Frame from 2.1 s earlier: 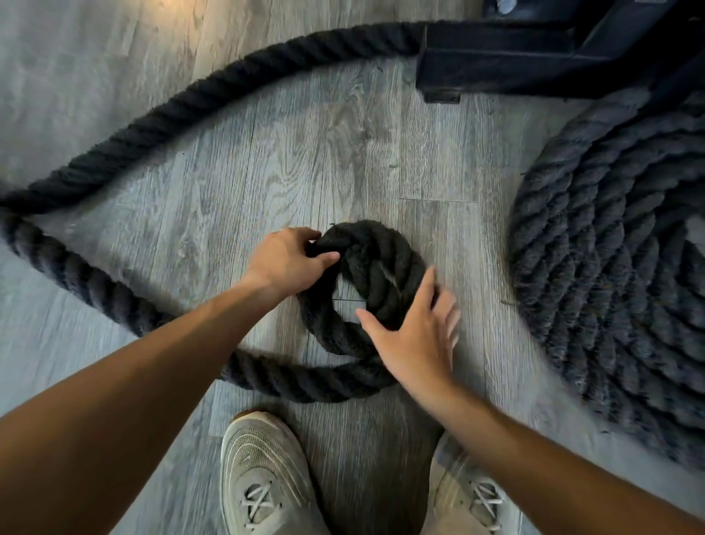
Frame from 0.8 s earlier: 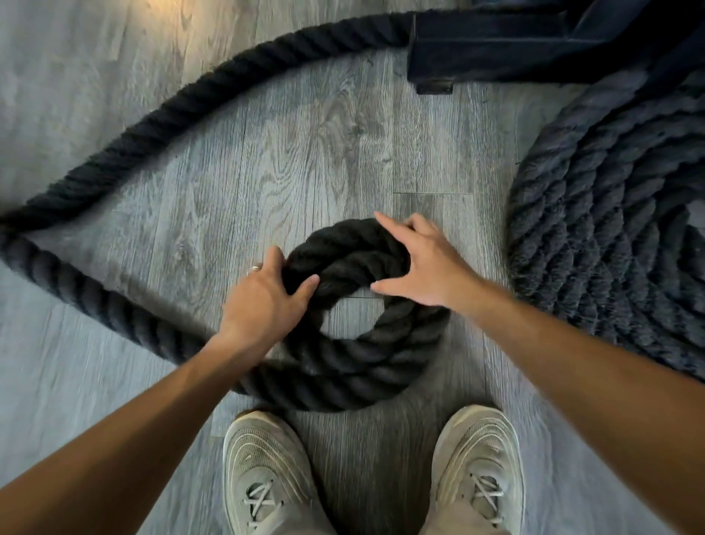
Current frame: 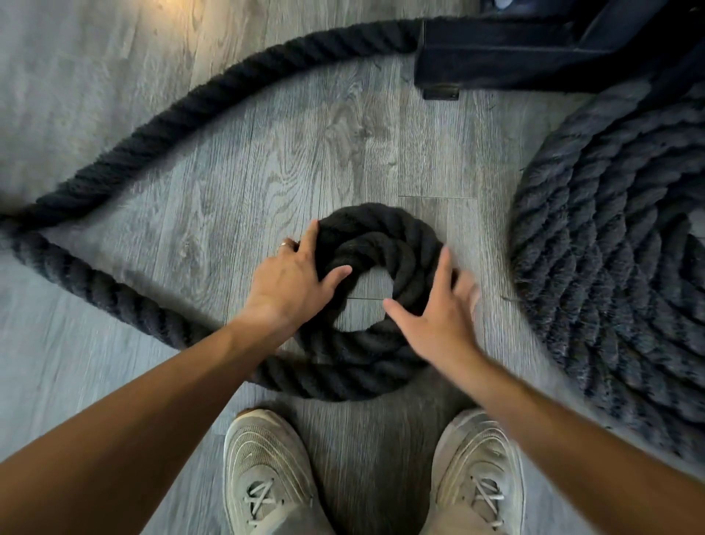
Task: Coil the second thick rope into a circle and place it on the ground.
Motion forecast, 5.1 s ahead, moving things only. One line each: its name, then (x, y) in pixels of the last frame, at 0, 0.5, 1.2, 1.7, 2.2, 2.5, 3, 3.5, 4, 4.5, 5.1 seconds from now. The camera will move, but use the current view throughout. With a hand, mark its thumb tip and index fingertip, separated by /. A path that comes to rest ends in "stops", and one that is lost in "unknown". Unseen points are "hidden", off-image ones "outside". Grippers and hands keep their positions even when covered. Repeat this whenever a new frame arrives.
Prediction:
thick black battle rope: (368, 298) (368, 308) (383, 300) (384, 303) (367, 300) (366, 301) (363, 294) (366, 299) (363, 297) (349, 293) (350, 292)
left hand: (346, 266)/(305, 231) (361, 262)/(330, 206) (340, 291)/(281, 266) (351, 260)/(332, 211) (331, 300)/(269, 265) (335, 248)/(319, 203) (313, 261)/(277, 235) (335, 250)/(309, 199) (316, 247)/(287, 203) (291, 257)/(235, 236) (294, 274)/(232, 245)
right hand: (383, 298)/(442, 238) (384, 284)/(368, 202) (399, 270)/(360, 206) (418, 305)/(486, 272) (380, 253)/(373, 191) (387, 243)/(396, 191) (409, 283)/(422, 231) (408, 256)/(408, 196) (417, 278)/(445, 232) (414, 244)/(444, 207) (400, 239)/(408, 197)

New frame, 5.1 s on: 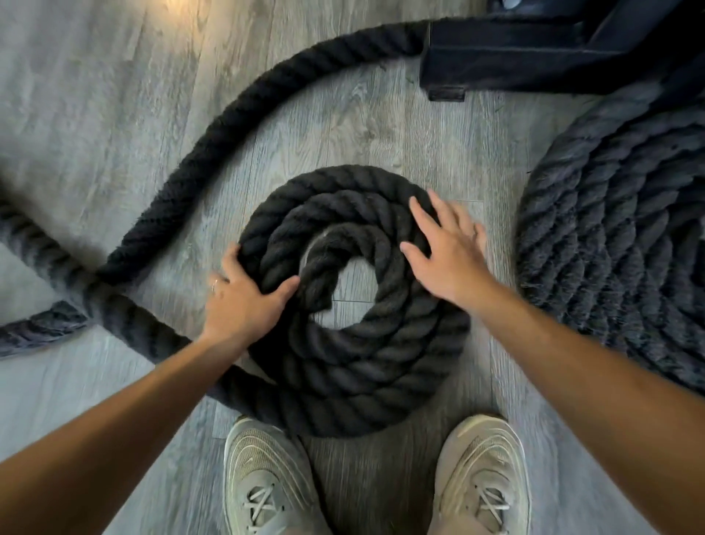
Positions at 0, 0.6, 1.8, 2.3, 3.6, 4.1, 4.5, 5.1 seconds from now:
thick black battle rope: (352, 296) (365, 288) (358, 290) (361, 276) (360, 275) (356, 266) (355, 247) (358, 229)
left hand: (297, 277)/(234, 247) (327, 235)/(292, 186) (328, 253)/(288, 200) (322, 276)/(257, 230) (320, 275)/(278, 228) (309, 290)/(284, 253) (340, 319)/(309, 280) (313, 330)/(348, 241)
right hand: (404, 242)/(413, 200) (398, 297)/(437, 260) (399, 296)/(423, 247) (396, 243)/(411, 194) (389, 296)/(439, 249) (408, 266)/(428, 212) (409, 249)/(432, 200) (402, 289)/(408, 248)

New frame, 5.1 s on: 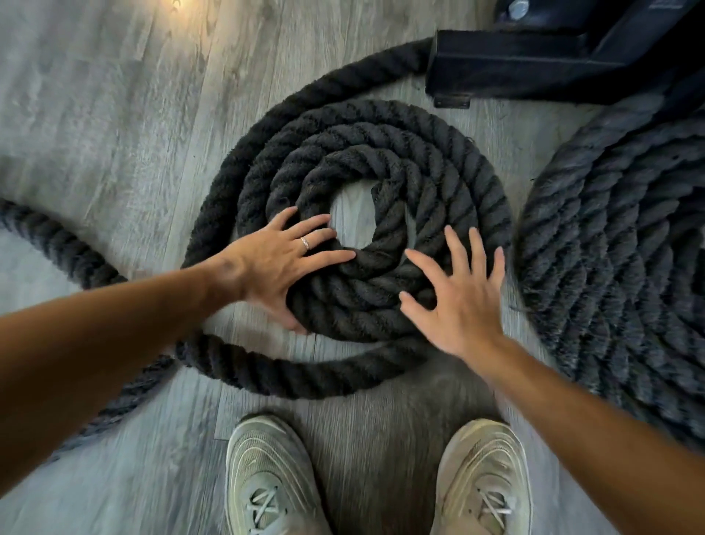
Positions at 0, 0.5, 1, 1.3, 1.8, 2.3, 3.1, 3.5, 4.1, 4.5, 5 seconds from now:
thick black battle rope: (363, 232) (361, 238) (359, 229) (354, 252) (354, 253) (357, 256) (360, 254) (363, 257) (354, 241) (356, 238) (334, 251)
left hand: (318, 331)/(354, 243) (414, 339)/(380, 248) (378, 304)/(337, 262) (409, 321)/(362, 284) (339, 338)/(322, 280) (395, 334)/(355, 291) (407, 335)/(371, 271) (400, 343)/(378, 266) (427, 305)/(364, 268) (350, 327)/(374, 254) (411, 298)/(366, 248)
right hand: (406, 292)/(413, 251) (433, 289)/(488, 263) (461, 234)/(492, 205) (464, 211)/(493, 183) (444, 263)/(490, 235) (453, 234)/(483, 208) (467, 228)/(498, 199) (429, 302)/(465, 266) (459, 215)/(486, 181) (429, 312)/(467, 276) (461, 202)/(480, 175)

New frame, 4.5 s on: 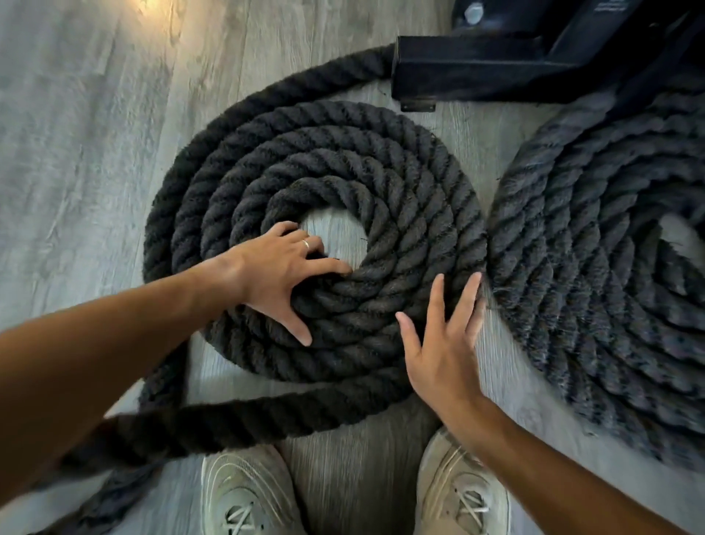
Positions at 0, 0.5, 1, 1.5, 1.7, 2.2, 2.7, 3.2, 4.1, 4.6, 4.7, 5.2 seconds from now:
thick black battle rope: (325, 245) (305, 258) (298, 263) (290, 249) (293, 248) (287, 242) (292, 250) (304, 245) (312, 244) (311, 243) (310, 242) (310, 233)
left hand: (321, 335)/(345, 259) (381, 302)/(338, 254) (310, 369)/(325, 286) (386, 300)/(339, 233) (333, 335)/(325, 236) (322, 348)/(307, 248) (333, 339)/(324, 239) (331, 306)/(318, 239) (369, 233)/(336, 242) (371, 234)/(340, 242) (370, 234)/(340, 242) (350, 251)/(331, 235)
right hand: (400, 315)/(438, 277) (428, 205)/(446, 176) (399, 282)/(432, 252) (401, 218)/(446, 187) (386, 288)/(440, 251) (398, 247)/(432, 205) (387, 301)/(415, 265) (406, 283)/(431, 243) (377, 244)/(383, 221) (387, 265)/(402, 226) (387, 263)/(401, 223) (384, 258)/(399, 219)

